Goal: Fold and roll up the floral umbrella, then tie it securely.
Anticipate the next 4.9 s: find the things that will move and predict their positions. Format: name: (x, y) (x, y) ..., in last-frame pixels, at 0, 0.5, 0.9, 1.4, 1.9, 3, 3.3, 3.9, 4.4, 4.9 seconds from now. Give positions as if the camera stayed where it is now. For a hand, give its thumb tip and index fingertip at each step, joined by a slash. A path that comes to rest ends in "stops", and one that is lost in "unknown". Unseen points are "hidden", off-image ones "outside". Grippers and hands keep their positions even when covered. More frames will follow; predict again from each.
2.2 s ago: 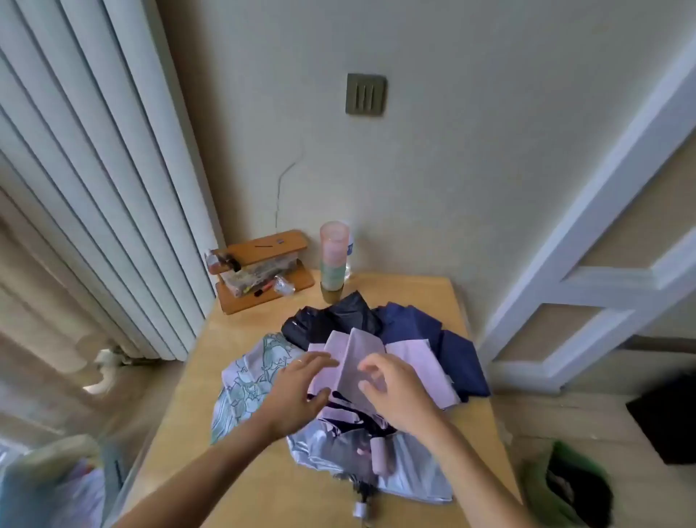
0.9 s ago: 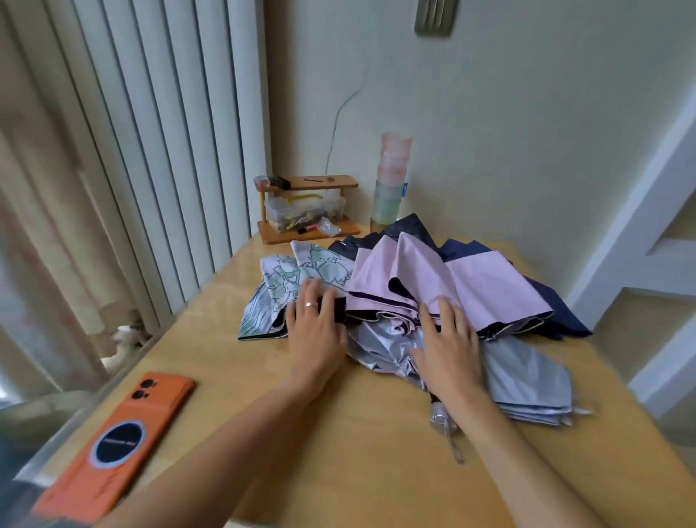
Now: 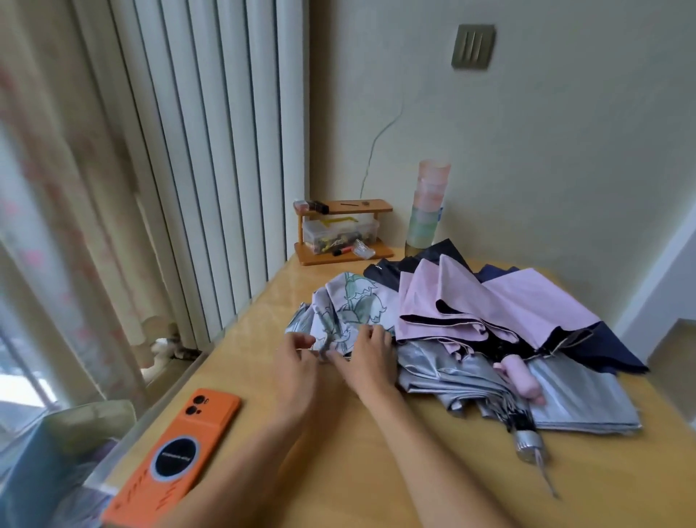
white umbrella with green floral print: (346, 316) (344, 351) (362, 347) (370, 331) (352, 303) (371, 351) (372, 339) (366, 274) (363, 342) (356, 360)
left hand: (305, 360)/(314, 343) (278, 324)/(285, 325) (356, 299)/(339, 324) (363, 293)/(364, 303) (335, 256)/(334, 261) (324, 327)/(350, 340) (307, 314)/(282, 294) (288, 259)/(339, 264) (355, 319)/(353, 310) (321, 316)/(323, 290)
right hand: (331, 347)/(361, 332) (378, 355)/(372, 336) (403, 352)/(400, 339) (413, 345)/(413, 320) (419, 343)/(417, 331) (445, 366)/(433, 332) (452, 343)/(445, 318) (416, 344)/(421, 303) (423, 382)/(412, 351) (450, 319)/(440, 302)

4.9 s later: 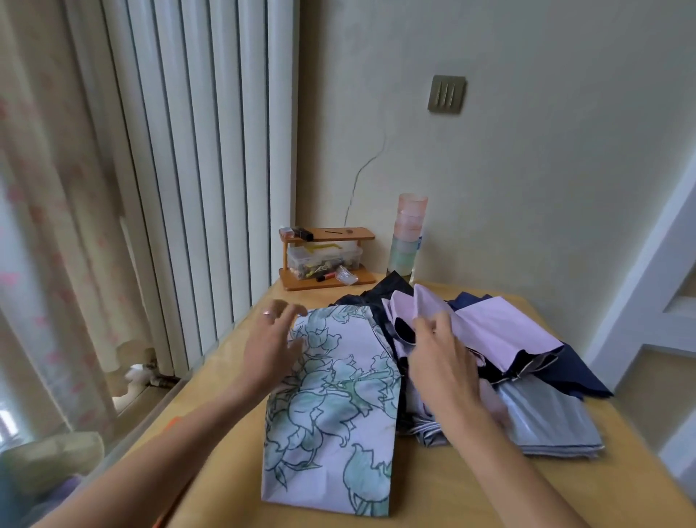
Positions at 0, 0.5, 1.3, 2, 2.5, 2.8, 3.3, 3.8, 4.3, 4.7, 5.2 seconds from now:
white umbrella with green floral print: (335, 386) (330, 400) (336, 384) (343, 363) (342, 352) (342, 352) (338, 348) (341, 353) (338, 366) (337, 370) (344, 372)
left hand: (301, 342)/(304, 316) (301, 319)/(309, 366) (301, 348)/(323, 358) (313, 346)/(316, 342) (295, 340)/(294, 325) (314, 363)/(316, 344) (316, 374)/(318, 355) (323, 384)/(314, 352) (313, 387)/(284, 339) (303, 397)/(294, 348) (276, 416)/(281, 360)
right hand: (424, 346)/(414, 329) (327, 400)/(340, 379) (331, 370)/(345, 363) (417, 379)/(411, 368) (337, 374)/(332, 354) (337, 359)/(337, 351) (357, 344)/(371, 307) (345, 310)/(369, 308) (363, 426)/(378, 422) (379, 412)/(386, 415) (409, 338)/(409, 348)

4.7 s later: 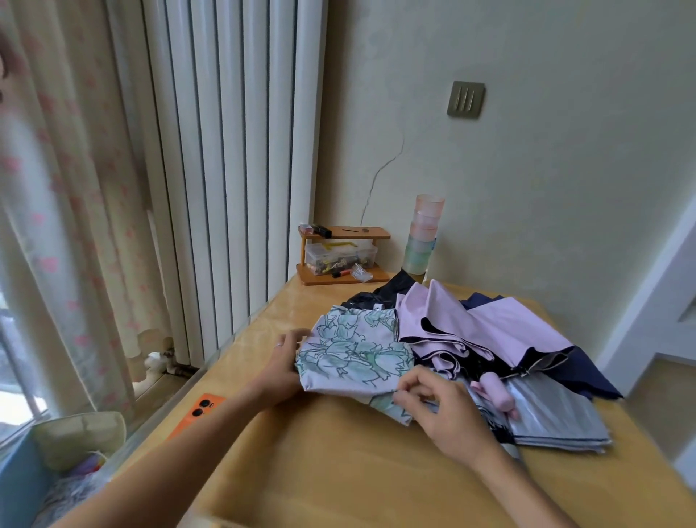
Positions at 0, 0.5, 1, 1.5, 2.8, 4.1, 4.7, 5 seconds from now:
white umbrella with green floral print: (356, 356) (362, 358) (354, 362) (354, 384) (350, 383) (346, 354) (347, 372) (344, 381)
left hand: (322, 382)/(314, 336) (297, 396)/(302, 346) (314, 389)/(305, 344) (287, 377)/(292, 397) (304, 368)/(295, 399) (328, 345)/(327, 348) (330, 377)/(326, 378) (332, 334)/(323, 360)
right hand: (395, 394)/(403, 398) (426, 328)/(426, 337) (384, 377)/(389, 385) (377, 361)/(371, 361) (420, 387)/(417, 375) (399, 390)/(391, 359) (416, 388)/(411, 394) (415, 390)/(397, 383)

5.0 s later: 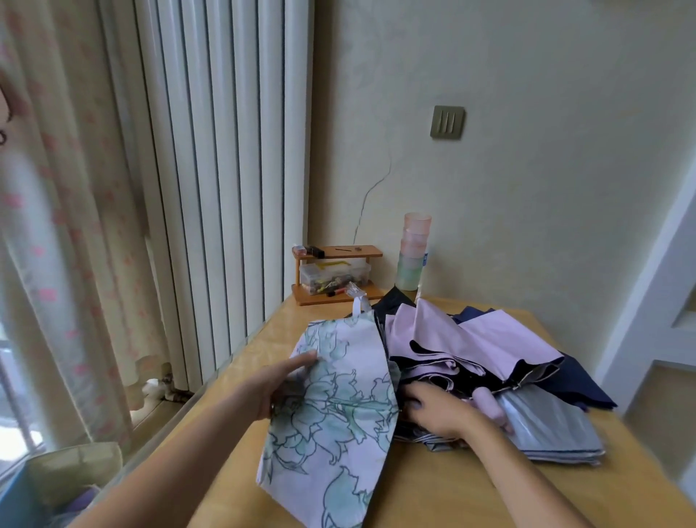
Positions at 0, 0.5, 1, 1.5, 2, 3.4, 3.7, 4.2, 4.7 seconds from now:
left hand: (323, 354)/(316, 381) (327, 372)/(318, 380) (314, 350)/(300, 355) (306, 353)/(310, 345) (317, 367)/(299, 360) (286, 468)/(280, 454) (287, 469)/(276, 453) (287, 475)/(290, 465) (286, 482)/(290, 468)
right hand: (407, 407)/(390, 401) (352, 400)/(345, 384) (363, 385)/(351, 369) (364, 372)/(362, 362) (374, 371)/(368, 352) (370, 501)/(358, 491) (368, 513)/(363, 506) (390, 493)/(383, 500) (391, 507)/(391, 513)

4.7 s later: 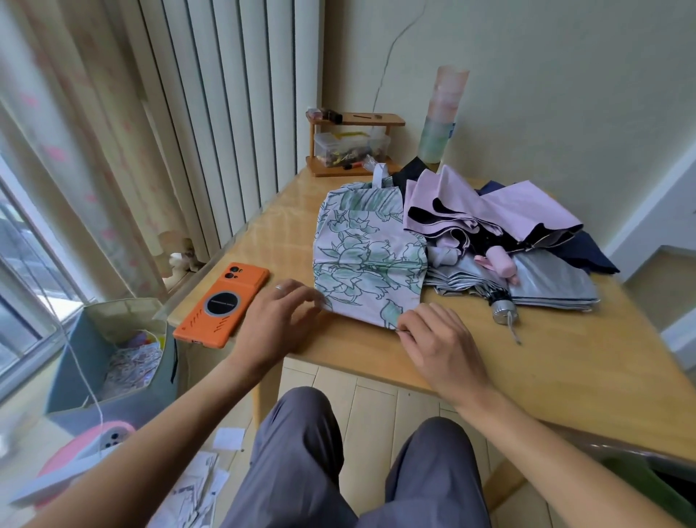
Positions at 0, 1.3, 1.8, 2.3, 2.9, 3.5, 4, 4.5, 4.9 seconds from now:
left hand: (318, 307)/(321, 297) (330, 301)/(316, 281) (331, 304)/(319, 288) (326, 304)/(307, 292) (324, 307)/(307, 295) (355, 299)/(352, 268) (360, 304)/(355, 266) (360, 304)/(353, 267) (319, 267)/(330, 273)
right hand: (408, 326)/(408, 330) (411, 339)/(409, 334) (410, 338)/(408, 331) (405, 335)/(398, 335) (367, 293)/(361, 263) (363, 302)/(362, 272) (392, 249)/(393, 258) (374, 222)/(373, 215) (364, 261)/(364, 260)

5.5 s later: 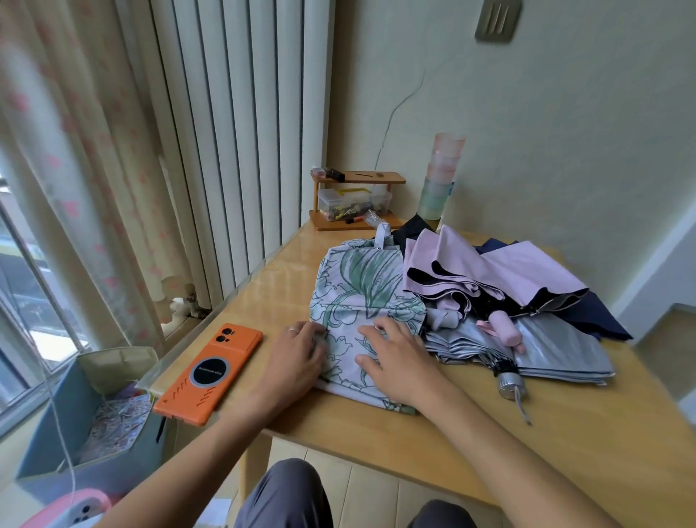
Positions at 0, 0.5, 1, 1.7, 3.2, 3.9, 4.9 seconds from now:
left hand: (322, 344)/(323, 335) (336, 340)/(347, 324) (347, 355)/(353, 324) (347, 358)/(353, 325) (350, 354)/(352, 329) (320, 321)/(328, 330) (322, 322)/(317, 340)
right hand: (357, 353)/(360, 326) (363, 369)/(361, 330) (346, 374)/(348, 336) (376, 268)/(376, 262) (388, 270)/(394, 256) (379, 373)/(385, 357) (395, 400)/(407, 403)

